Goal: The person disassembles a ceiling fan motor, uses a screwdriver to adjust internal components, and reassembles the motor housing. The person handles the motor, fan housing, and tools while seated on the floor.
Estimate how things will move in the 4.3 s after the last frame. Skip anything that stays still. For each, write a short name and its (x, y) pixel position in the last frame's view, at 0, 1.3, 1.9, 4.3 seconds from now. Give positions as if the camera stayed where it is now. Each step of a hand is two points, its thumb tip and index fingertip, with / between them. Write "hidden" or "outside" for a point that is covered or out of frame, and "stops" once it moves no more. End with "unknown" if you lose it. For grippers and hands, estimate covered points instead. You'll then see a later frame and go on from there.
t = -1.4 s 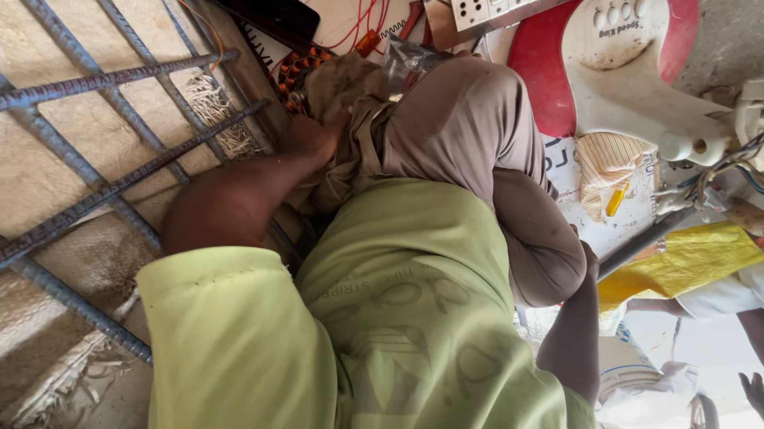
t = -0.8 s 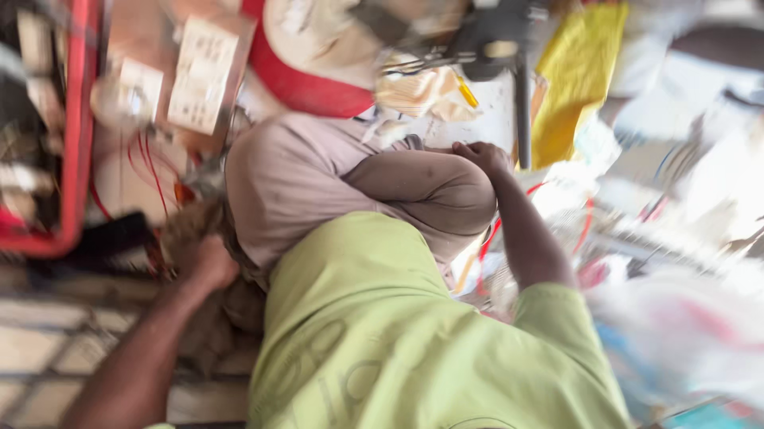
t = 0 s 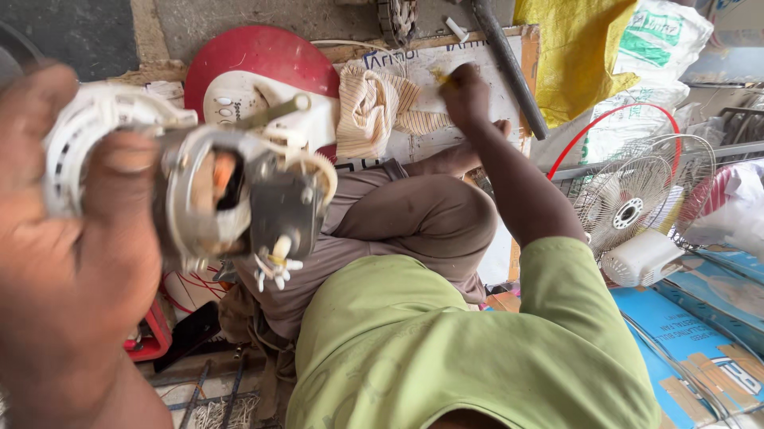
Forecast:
table fan with exposed motor and red base: (221, 197) (218, 194) (263, 129) (222, 105)
yellow-handled screwdriver: (442, 77) (570, 185) (428, 101) (362, 164)
left hand: (129, 133)/(86, 88) (107, 124)/(81, 94) (144, 75)/(116, 34) (184, 48)/(174, 37)
right hand: (428, 66)/(439, 54) (479, 184)/(513, 164) (398, 89)/(394, 70) (310, 174)/(335, 163)

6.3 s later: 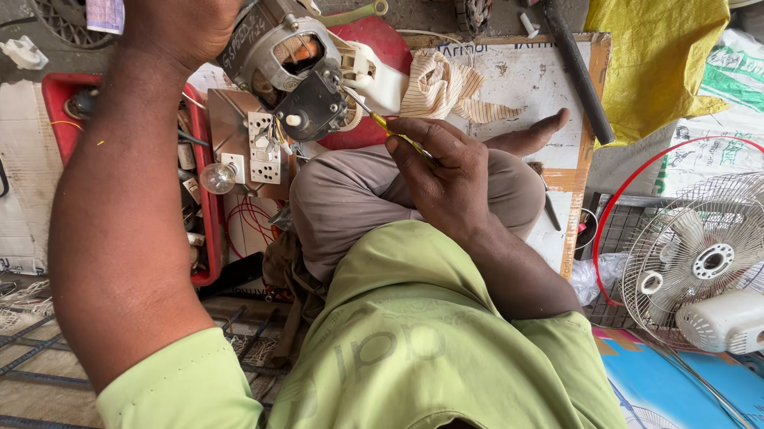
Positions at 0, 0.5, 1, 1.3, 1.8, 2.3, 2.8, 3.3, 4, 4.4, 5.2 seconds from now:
table fan with exposed motor and red base: hidden hidden hidden (315, 37) (329, 20) (301, 38) (295, 40) (338, 30) (336, 14) (316, 39) (288, 60)
yellow-handled screwdriver: (384, 124) (383, 119) (384, 110) (412, 100) (417, 58) (391, 62) (387, 72) (431, 66) (434, 54) (419, 80) (382, 118)
right hand: (392, 144)/(389, 123) (398, 139)/(396, 122) (404, 128)/(401, 113) (407, 115)/(414, 87) (421, 72)/(433, 53) (404, 76)/(409, 71) (397, 71)/(402, 86) (427, 75)/(429, 65) (433, 61)/(438, 53) (411, 82)/(423, 71) (389, 112)/(388, 105)

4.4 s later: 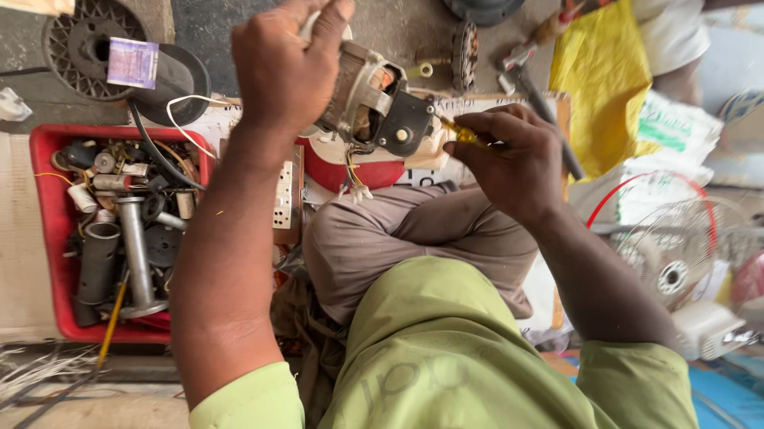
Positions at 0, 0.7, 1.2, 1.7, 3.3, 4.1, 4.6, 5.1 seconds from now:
table fan with exposed motor and red base: (368, 98) (348, 116) (346, 114) (367, 93) (346, 109) hidden hidden (381, 101)
yellow-handled screwdriver: (460, 131) (429, 164) (434, 162) (456, 135) (425, 143) (419, 173) (415, 191) (455, 138)
left hand: (346, 1)/(332, 24) (338, 41)/(331, 45) (345, 42)/(329, 31) (318, 8)/outside (337, 19)/(314, 12) unknown
right hand: (456, 133)/(461, 124) (437, 158)/(431, 153) (434, 173)/(434, 153) (460, 154)/(459, 134) (434, 160)/(434, 143) (430, 190)/(427, 173) (433, 183)/(414, 183) (464, 155)/(465, 143)

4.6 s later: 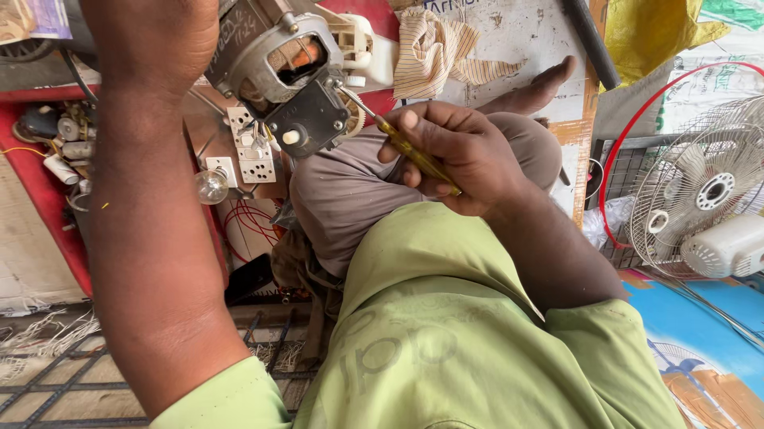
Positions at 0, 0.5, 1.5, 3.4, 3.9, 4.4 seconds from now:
table fan with exposed motor and red base: hidden (338, 14) outside hidden hidden (316, 25)
yellow-handled screwdriver: (392, 132) (441, 54) (460, 14) hidden (410, 62) hidden
right hand: (412, 120)/(391, 122) (453, 76)/(455, 59) (476, 4)/(475, 22) (427, 112)/(414, 101) (438, 45)/(447, 13) (417, 92)/(412, 64)

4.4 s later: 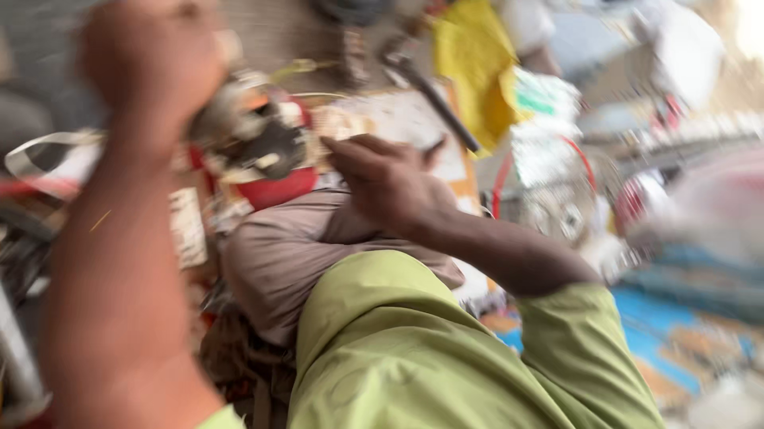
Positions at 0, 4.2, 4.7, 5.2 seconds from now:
yellow-handled screwdriver: hidden (327, 164) (322, 169) (355, 158)
right hand: (336, 157)/(329, 138) (340, 178)/(330, 159) (337, 171)/(325, 163) (359, 173)/(350, 150)

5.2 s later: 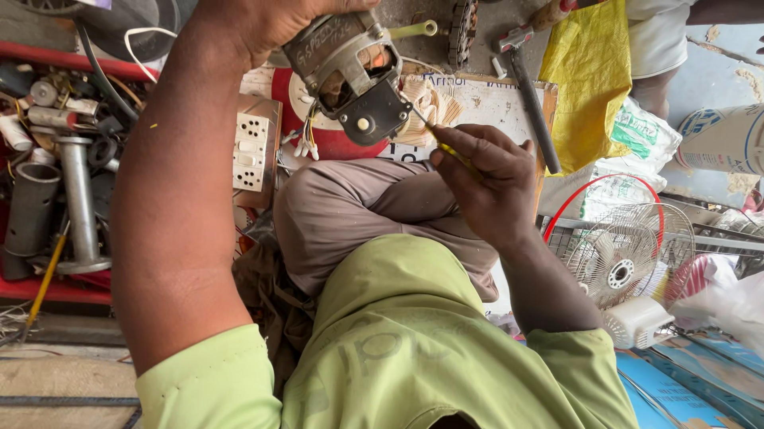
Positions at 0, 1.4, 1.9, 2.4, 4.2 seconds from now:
table fan with exposed motor and red base: hidden hidden hidden (334, 71) (301, 69)
yellow-handled screwdriver: (442, 144) (427, 115) (435, 107) (464, 108) (570, 284)
right hand: (440, 161)/(440, 135) (428, 135)/(430, 113) (453, 126)/(440, 107) (440, 114)/(457, 78) (542, 278)/(543, 271)

